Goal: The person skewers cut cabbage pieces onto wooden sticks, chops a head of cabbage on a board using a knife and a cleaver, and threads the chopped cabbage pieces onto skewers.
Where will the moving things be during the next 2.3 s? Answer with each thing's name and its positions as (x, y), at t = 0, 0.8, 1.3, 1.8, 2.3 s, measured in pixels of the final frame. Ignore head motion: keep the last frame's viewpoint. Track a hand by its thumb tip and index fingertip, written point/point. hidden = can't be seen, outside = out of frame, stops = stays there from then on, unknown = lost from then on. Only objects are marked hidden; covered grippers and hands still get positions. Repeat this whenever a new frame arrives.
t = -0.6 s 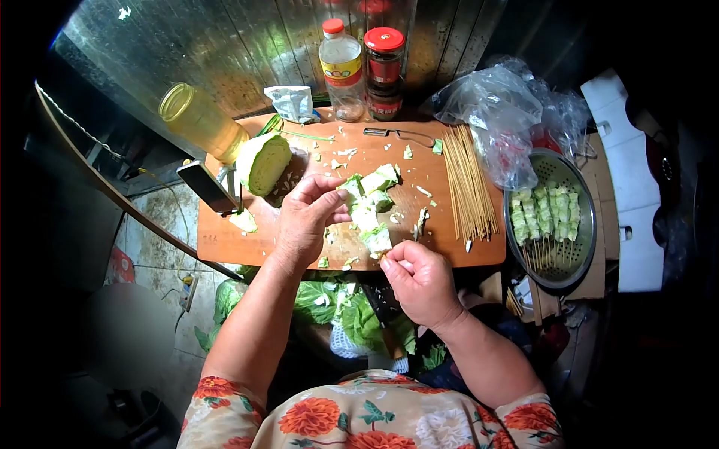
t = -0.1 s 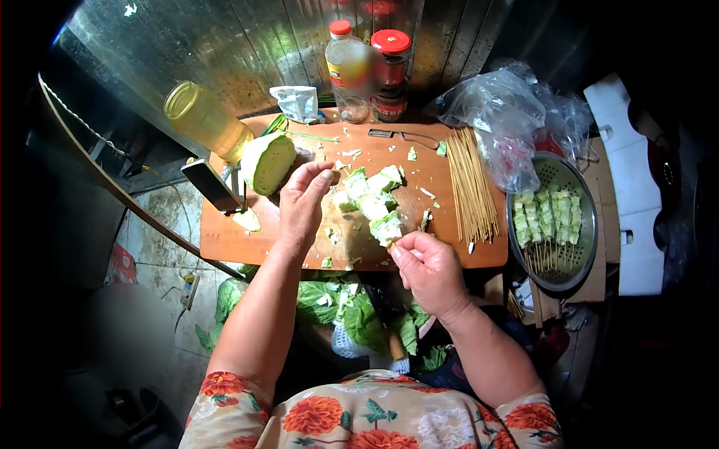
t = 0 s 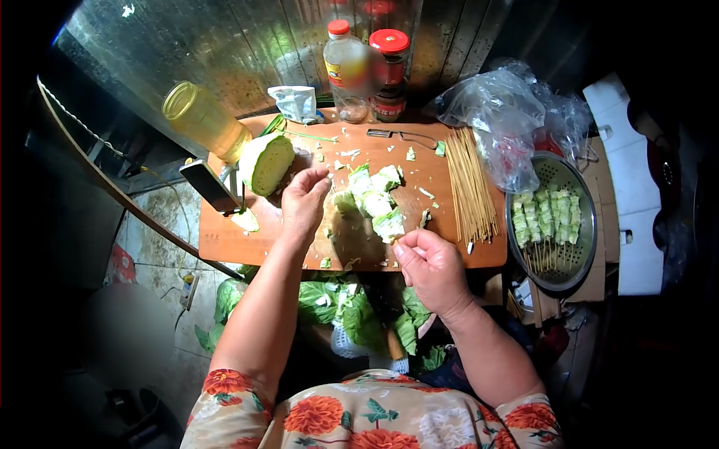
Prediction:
wooden skewer with cabbage pieces: (376, 205) (381, 207) (359, 215) (365, 214) (368, 216)
small cut cabbage piece: (343, 201) (346, 204) (329, 169) (332, 164) (346, 172)
left hand: (328, 177)/(329, 170) (346, 210)/(338, 210) (319, 170)/(317, 163) (336, 175)/(325, 158) (336, 180)/(337, 167)

